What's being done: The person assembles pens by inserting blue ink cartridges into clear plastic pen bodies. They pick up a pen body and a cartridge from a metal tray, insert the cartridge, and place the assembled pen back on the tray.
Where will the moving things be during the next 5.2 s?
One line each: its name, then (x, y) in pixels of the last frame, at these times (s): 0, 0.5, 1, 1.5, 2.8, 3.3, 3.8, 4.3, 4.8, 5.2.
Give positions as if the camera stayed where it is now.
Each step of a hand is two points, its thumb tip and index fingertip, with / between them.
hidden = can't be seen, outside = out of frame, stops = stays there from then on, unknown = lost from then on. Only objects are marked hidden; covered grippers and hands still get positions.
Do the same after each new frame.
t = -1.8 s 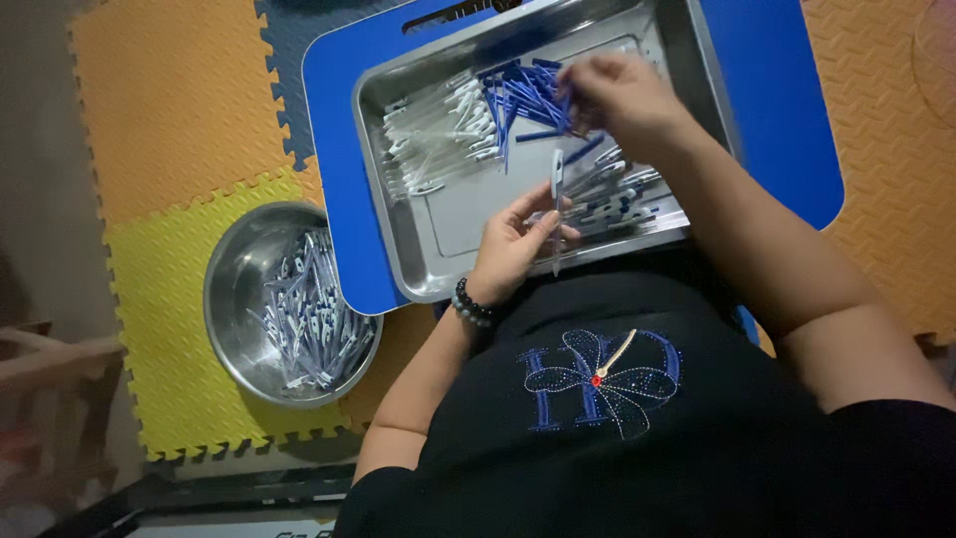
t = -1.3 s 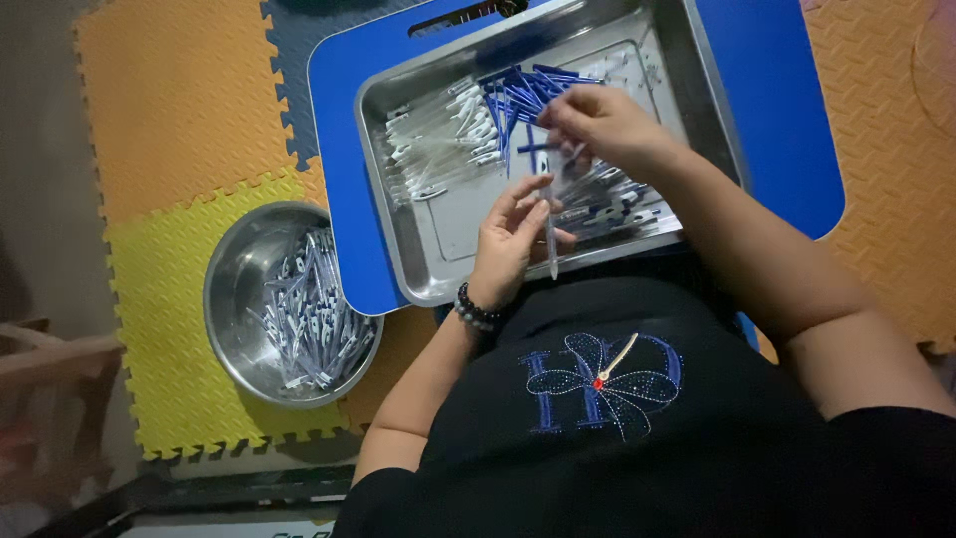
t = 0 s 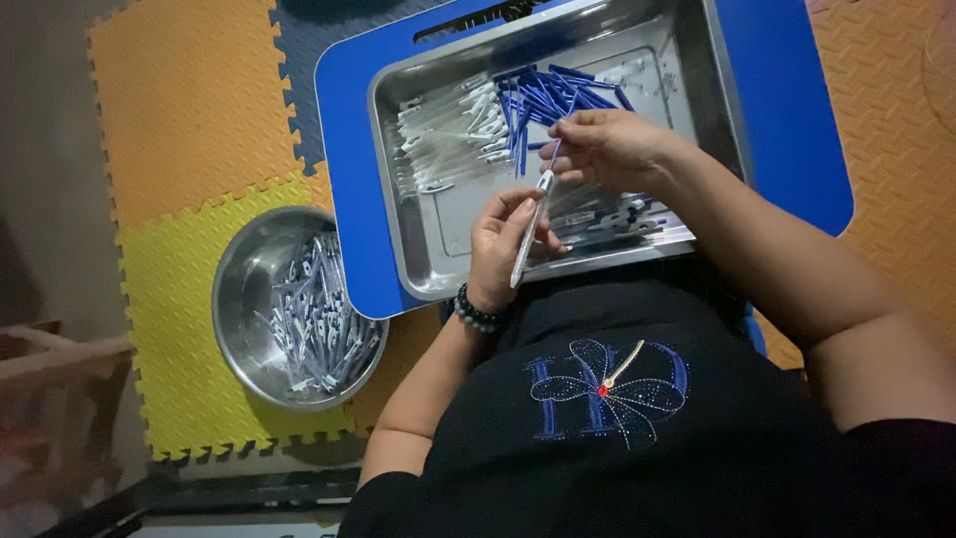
clear pen body with white clip: (532, 229) (430, 146) hidden hidden hidden hidden hidden hidden hidden hidden
clear pen body with white clip: hidden hidden hidden hidden (531, 131) (527, 145) (533, 161) (540, 169) (533, 177) (531, 183)
thin blue ink cartridge: (560, 140) (584, 107) hidden hidden hidden hidden (636, 45) (604, 101) (656, 40) (645, 57)
left hand: (532, 202)/(540, 195) (441, 150)/(369, 104) (420, 110)/(437, 96) (458, 125)/(448, 122) (534, 164)/(539, 136) (528, 157)/(523, 130) (530, 162)/(533, 139) (537, 162)/(537, 132) (533, 187)/(534, 154) (531, 193)/(532, 163)
right hand: (561, 120)/(554, 134) (598, 71)/(582, 84) (654, 34)/(652, 38) (665, 18)/(662, 21) (605, 118)/(598, 117) (630, 51)/(647, 50) (630, 81)/(638, 74) (548, 133)/(560, 118) (652, 81)/(657, 72) (679, 78)/(678, 83)

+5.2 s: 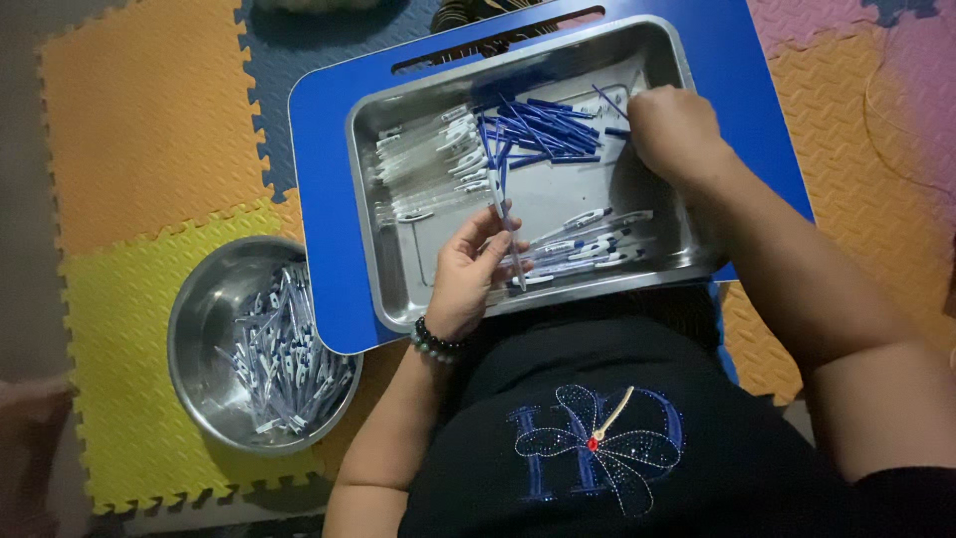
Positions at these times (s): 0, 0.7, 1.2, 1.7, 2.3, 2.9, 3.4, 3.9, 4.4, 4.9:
clear pen body with white clip: (508, 227) (514, 231) (516, 218) (515, 203) (520, 205) (512, 204) (535, 226) (533, 228) (527, 231) (508, 230)
thin blue ink cartridge: (614, 105) (581, 166) (571, 159) (565, 150) (554, 188) (549, 111) (546, 126) (543, 142) (539, 159) (552, 143)
left hand: (508, 238)/(509, 207) (519, 237)/(520, 208) (522, 219)/(524, 186) (520, 201)/(518, 175) (524, 198)/(521, 179) (512, 205)/(512, 173) (535, 223)/(541, 193) (531, 225)/(526, 174) (527, 217)/(533, 190) (511, 206)/(522, 191)
right hand: (646, 126)/(646, 130) (537, 201)/(544, 186) (529, 189)/(535, 170) (517, 177)/(530, 164) (517, 180)/(524, 185) (562, 143)/(553, 99) (542, 141)/(539, 155) (580, 101)/(567, 91) (541, 143)/(528, 162) (546, 144)/(541, 154)

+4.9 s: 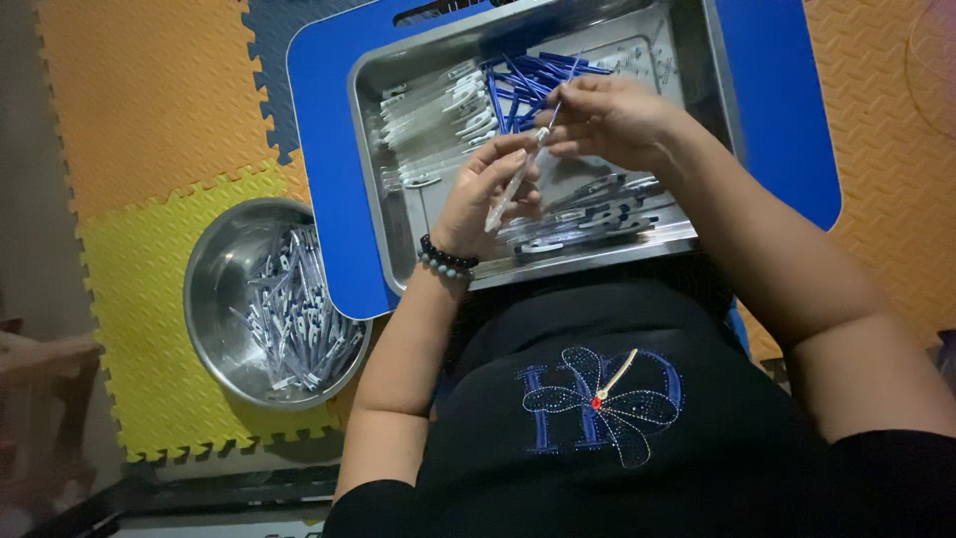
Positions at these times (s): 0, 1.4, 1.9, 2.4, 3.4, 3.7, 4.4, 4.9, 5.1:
clear pen body with white clip: (515, 179) (424, 172) stops
clear pen body with white clip: hidden hidden (517, 123) (523, 136) (526, 140) (526, 140) (554, 177) (546, 169) (538, 173)
thin blue ink cartridge: (565, 90) hidden (607, 55) (581, 94) (577, 118) (575, 69) hidden hidden hidden
left hand: (520, 159)/(532, 143) (548, 199)/(551, 205) (521, 135)/(517, 105) (530, 142)/(524, 112) (532, 142)/(525, 119) (530, 149)/(518, 114) (558, 184)/(561, 154) (550, 165)/(539, 111) (537, 153)/(533, 124)
right hand: (559, 91)/(553, 102) outside (548, 91)/(559, 71) (525, 123)/(538, 107) (527, 123)/(532, 121) (560, 109)/(569, 34) (591, 36)/(579, 50) (562, 65)/(562, 41) (549, 91)/(531, 114)

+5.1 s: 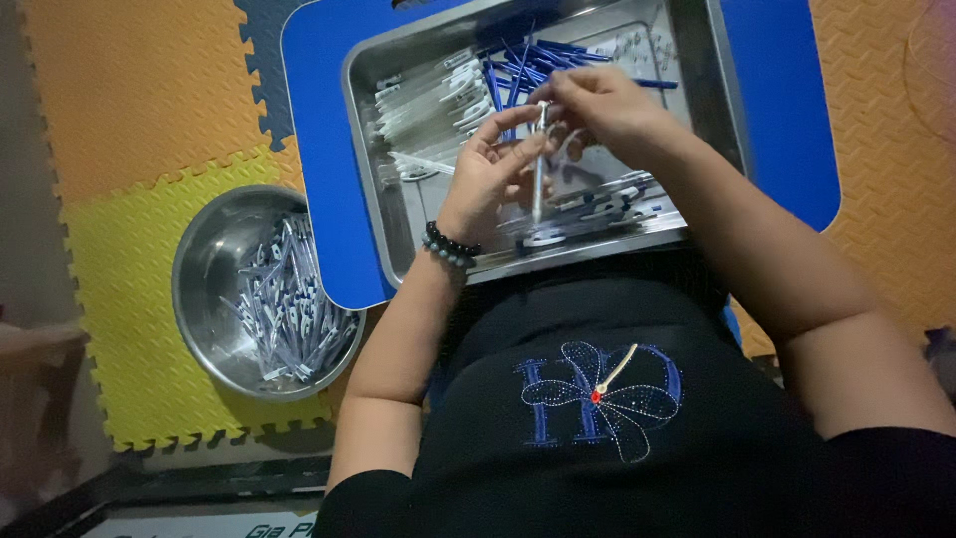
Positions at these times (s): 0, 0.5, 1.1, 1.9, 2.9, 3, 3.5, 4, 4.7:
clear pen body with white clip: (426, 163) (426, 163) (439, 165) (449, 167) hidden hidden hidden hidden hidden
clear pen body with white clip: (539, 164) (514, 164) (497, 147) hidden hidden hidden hidden hidden hidden
thin blue ink cartridge: hidden (566, 93) (597, 50) hidden hidden hidden hidden (592, 75) (586, 87)
left hand: (539, 144)/(536, 114) (524, 132)/(532, 122) (497, 122)/(477, 80) (460, 182)/(459, 168) (537, 184)/(538, 204) (530, 202)/(543, 206) (541, 145)/(549, 125) (537, 137)/(525, 92) (542, 133)/(526, 94)
right hand: (553, 81)/(534, 104) (580, 57)/(564, 67) (593, 48)/(580, 52) (687, 4)/(675, 7) (689, 0)/(671, 15) (695, 1)/(674, 15) (611, 32)/(610, 13) (537, 111)/(549, 90) (531, 113)/(546, 98)

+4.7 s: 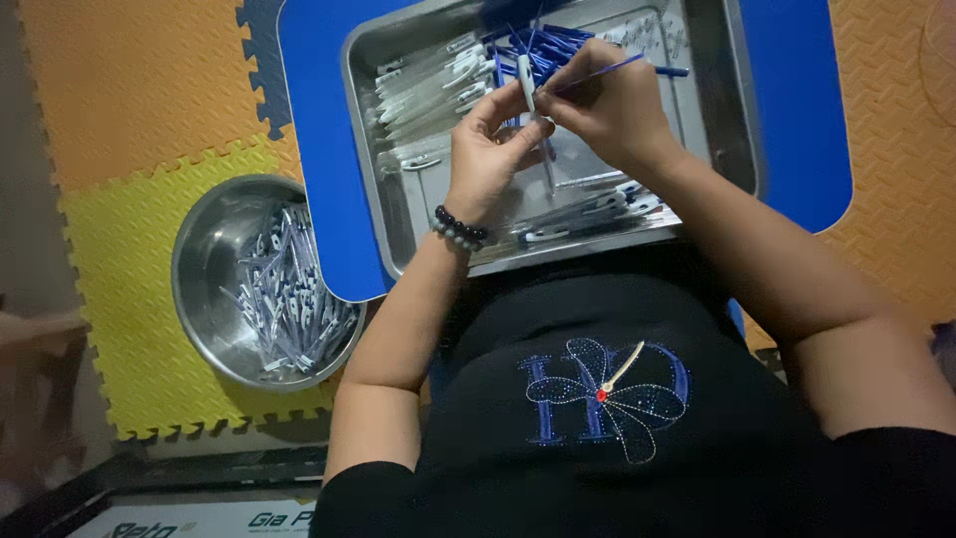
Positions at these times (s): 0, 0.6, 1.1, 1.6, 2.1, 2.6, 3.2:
clear pen body with white clip: (538, 123) (531, 121) (549, 141) (555, 172) (546, 158) (531, 164) (446, 88)
left hand: (548, 123)/(532, 82) (537, 120)/(523, 82) (560, 145)/(558, 105) (565, 176)/(571, 139) (553, 160)/(555, 121) (543, 133)/(556, 118) (448, 95)/(453, 70)
right hand: (537, 103)/(553, 86) (546, 80)/(555, 69) (556, 62)/(562, 78) outside (565, 64)/(549, 80) (588, 47)/(580, 61) outside

